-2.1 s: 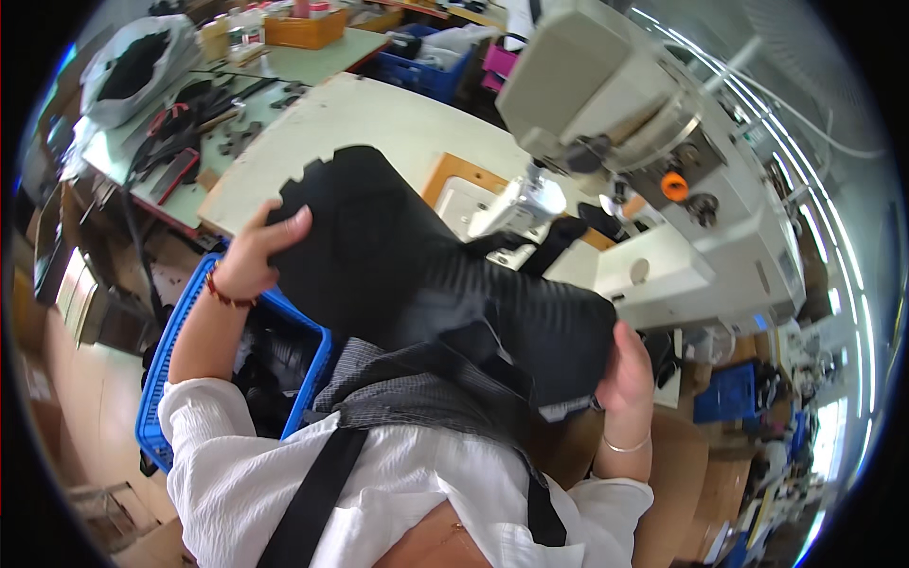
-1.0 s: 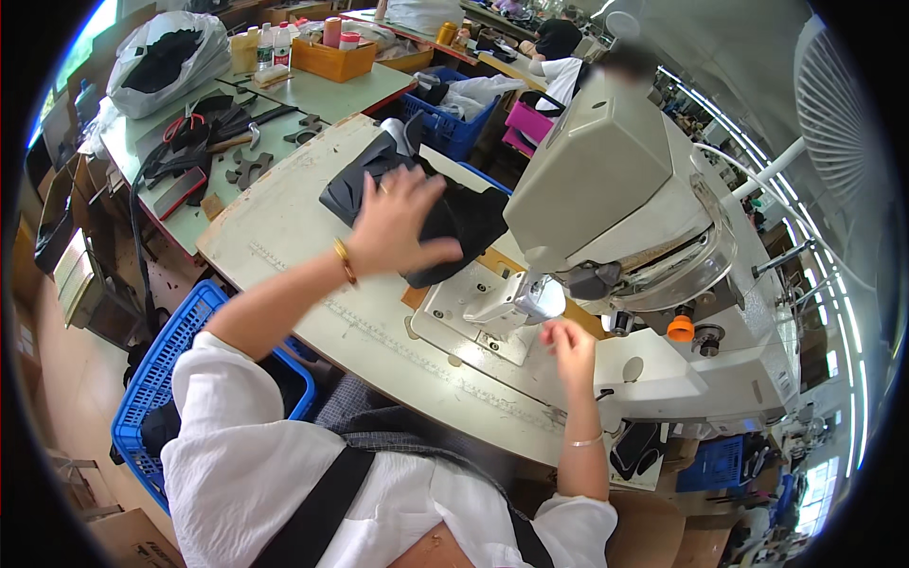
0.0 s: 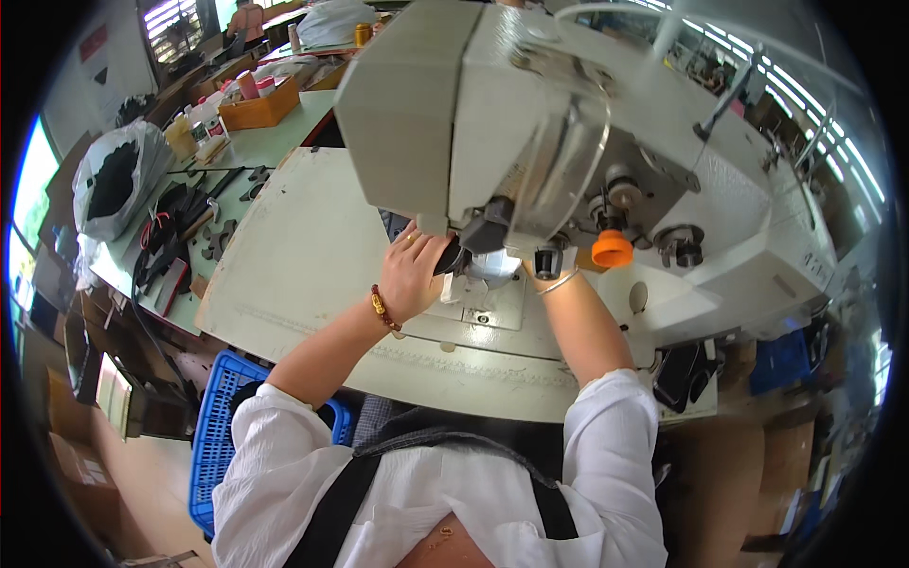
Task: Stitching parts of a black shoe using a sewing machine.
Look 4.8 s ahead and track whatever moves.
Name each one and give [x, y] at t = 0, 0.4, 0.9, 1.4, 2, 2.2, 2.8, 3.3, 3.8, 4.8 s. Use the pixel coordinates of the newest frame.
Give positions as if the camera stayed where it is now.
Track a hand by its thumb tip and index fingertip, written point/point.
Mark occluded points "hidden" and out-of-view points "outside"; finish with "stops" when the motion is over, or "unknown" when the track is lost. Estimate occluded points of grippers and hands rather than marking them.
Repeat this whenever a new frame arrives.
black boot upper: [412, 227] [396, 249] [402, 251] [397, 266] [394, 251] [394, 253] [405, 258] [402, 237] [401, 245] [389, 250]
left hand: [432, 264]/[444, 240] [423, 293]/[448, 264] [417, 297]/[443, 269] [431, 335]/[460, 303] [442, 342]/[467, 310] [445, 335]/[464, 311] [436, 323]/[462, 300] [400, 305]/[443, 286] [421, 309]/[455, 284] [437, 310]/[444, 307]
right hand: [491, 204]/[499, 195] [472, 210]/[478, 199] [500, 228]/[497, 216] [540, 265]/[545, 257] [538, 266]/[525, 255] [529, 256]/[514, 244] [519, 266]/[515, 243] [522, 290]/[510, 273] [496, 306]/[482, 289] [476, 320]/[475, 314]

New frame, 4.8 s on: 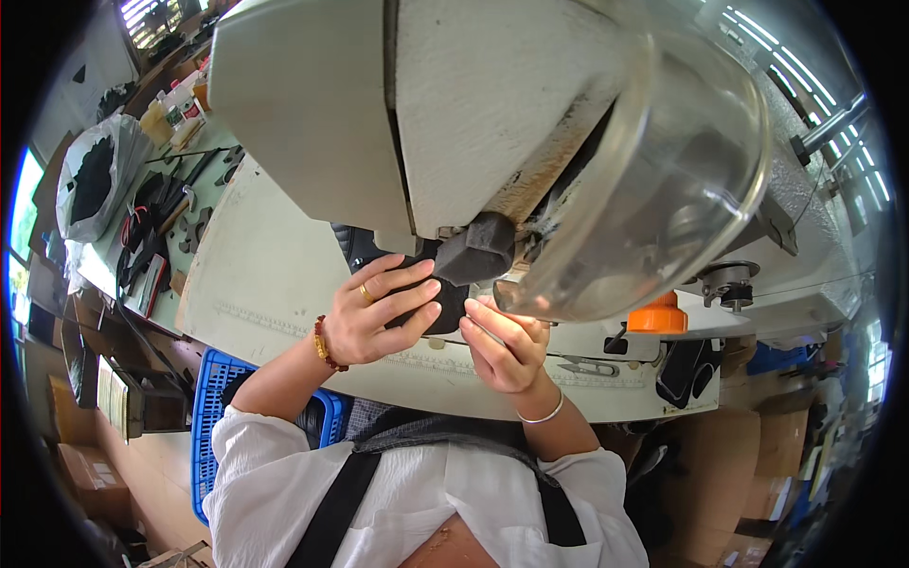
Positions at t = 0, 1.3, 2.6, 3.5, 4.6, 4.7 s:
black boot upper: [362, 246] [331, 217] [321, 270] [343, 320] [396, 349] [392, 344]
left hand: [422, 313]/[428, 312] [426, 280]/[443, 250] [445, 318]/[439, 281] [466, 392]/[466, 342] [438, 246]/[431, 219] [439, 241]/[435, 212]
right hand: [466, 323]/[464, 322] [469, 324]/[454, 311] [418, 347]/[418, 347] [458, 329]/[445, 337] [496, 289]/[491, 281] [495, 286]/[492, 277]

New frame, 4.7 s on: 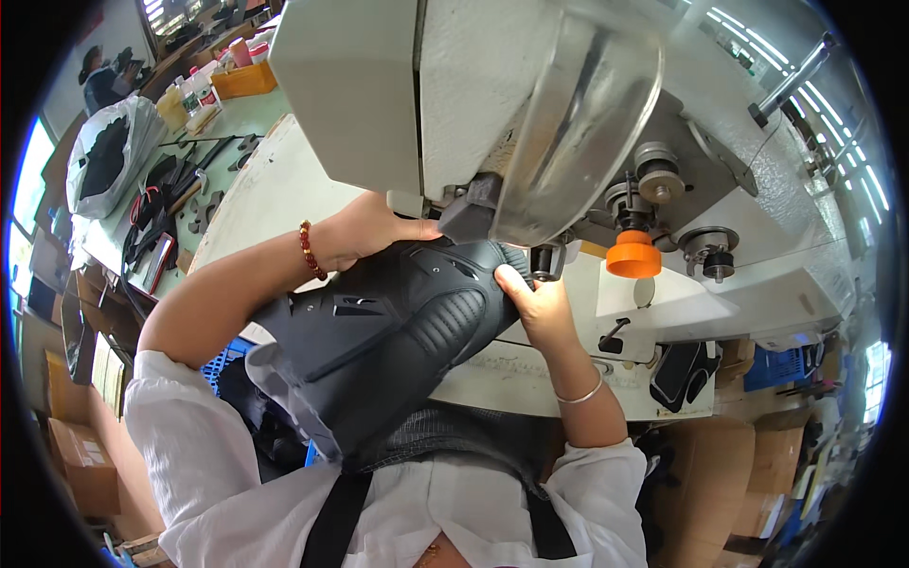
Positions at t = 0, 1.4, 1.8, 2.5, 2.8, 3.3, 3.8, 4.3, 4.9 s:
black boot upper: [393, 324] [378, 306] [379, 309] [377, 316] [377, 312] [382, 295] [373, 309] [368, 300] [359, 222]
left hand: [445, 226]/[442, 200] [437, 205]/[457, 187] [438, 212]/[454, 198] [433, 230]/[460, 230] [449, 235]/[450, 228] [293, 204]/[271, 209] [287, 378]/[314, 403] [285, 372]/[339, 382] [248, 232]/[255, 243]
right hand: [496, 274]/[493, 267] [851, 304]/[843, 302] [854, 309]/[848, 306] [489, 292]/[502, 267] [484, 290]/[496, 272] [499, 285]/[496, 283] [515, 271]/[497, 259] [510, 273]/[492, 259] [467, 282]/[453, 278]

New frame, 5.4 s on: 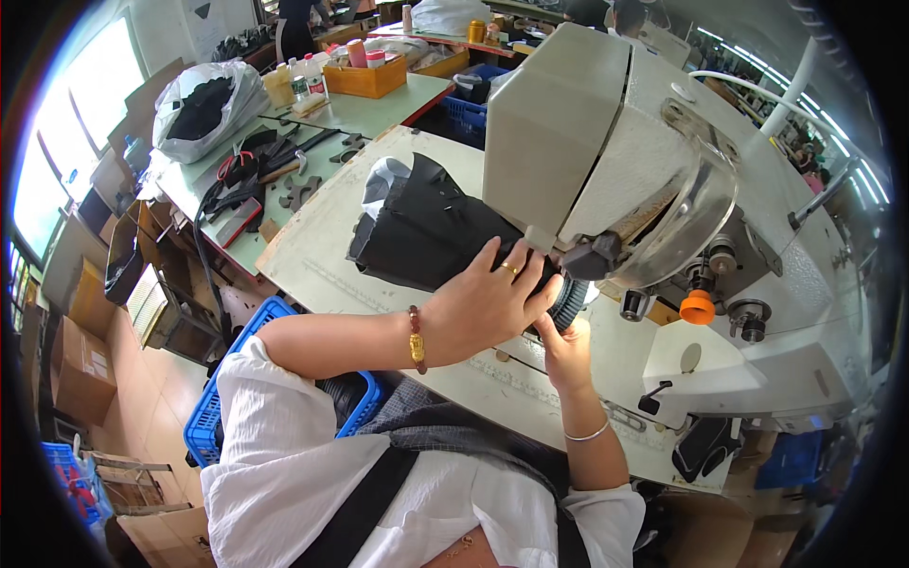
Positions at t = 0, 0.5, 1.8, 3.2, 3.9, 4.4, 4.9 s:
black boot upper: [452, 244] [447, 242] [451, 246] [438, 251] [437, 254] [439, 262] [436, 270]
left hand: [517, 309]/[548, 277] [517, 302]/[554, 284] [517, 313]/[536, 290] [521, 330]/[527, 302] [526, 321]/[521, 294] [520, 320]/[523, 291] [535, 311]/[524, 291]
right hand: [535, 316]/[525, 305] [534, 311]/[526, 310] [536, 323]/[524, 332] [530, 331]/[519, 334] [540, 324]/[537, 317] [525, 337]/[519, 333] [539, 329]/[533, 335]

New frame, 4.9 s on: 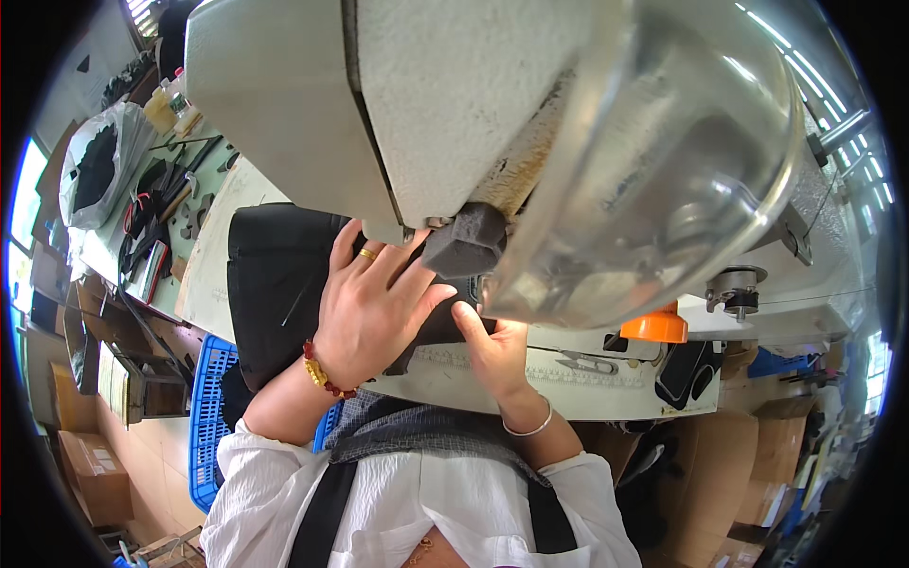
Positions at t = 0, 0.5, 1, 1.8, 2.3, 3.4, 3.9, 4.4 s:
black boot upper: [315, 277] [323, 286] [324, 285] [319, 267] [319, 270] [327, 270] [321, 269] [331, 259]
left hand: [441, 292]/[420, 273] [447, 294]/[426, 281] [446, 287]/[430, 277] [441, 272]/[427, 247] [438, 277]/[429, 254] [448, 295]/[438, 287] [442, 289]/[436, 278] [465, 320]/[463, 280]
right hand: [458, 305]/[453, 313] [465, 304]/[461, 305] [464, 299]/[457, 306] [454, 302]/[445, 303] [454, 301]/[445, 300] [449, 312]/[451, 284] stops

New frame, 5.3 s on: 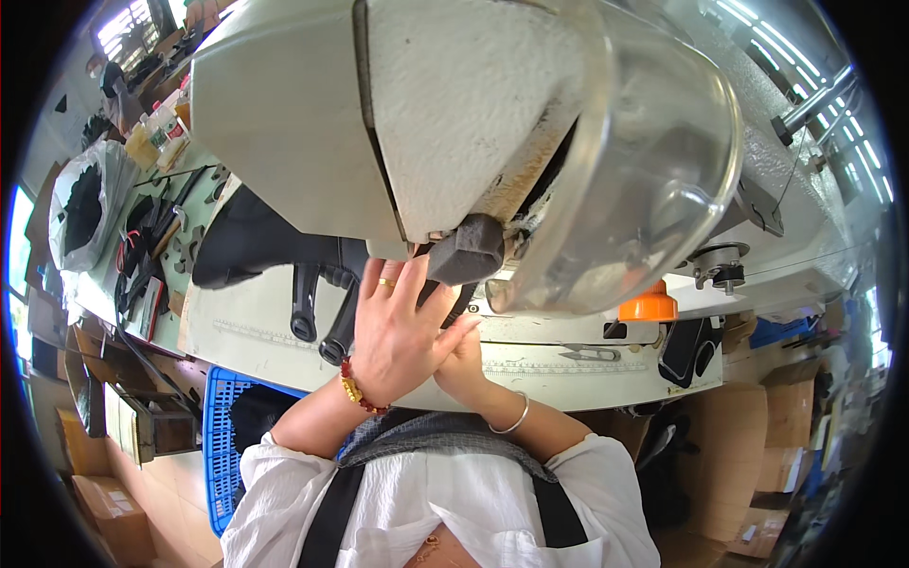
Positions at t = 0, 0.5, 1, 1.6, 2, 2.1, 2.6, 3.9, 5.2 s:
black boot upper: [320, 251] [343, 236] [350, 236] [346, 241] [343, 240] [348, 240] [320, 219] [304, 276] [309, 276]
left hand: [464, 320]/[444, 294] [423, 305]/[443, 272] [412, 291]/[445, 271] [415, 282]/[432, 266] [419, 273]/[437, 254] [420, 276]/[438, 256] [428, 281]/[445, 254] [434, 340]/[445, 291] [426, 323]/[433, 301]
right hand: [415, 332]/[411, 316] [465, 333]/[456, 315] [503, 278]/[488, 265] [502, 279]/[493, 278] [500, 272]/[496, 273] [500, 269]/[495, 267] [493, 267]/[486, 248] [417, 344]/[410, 338] [405, 360]/[405, 363]

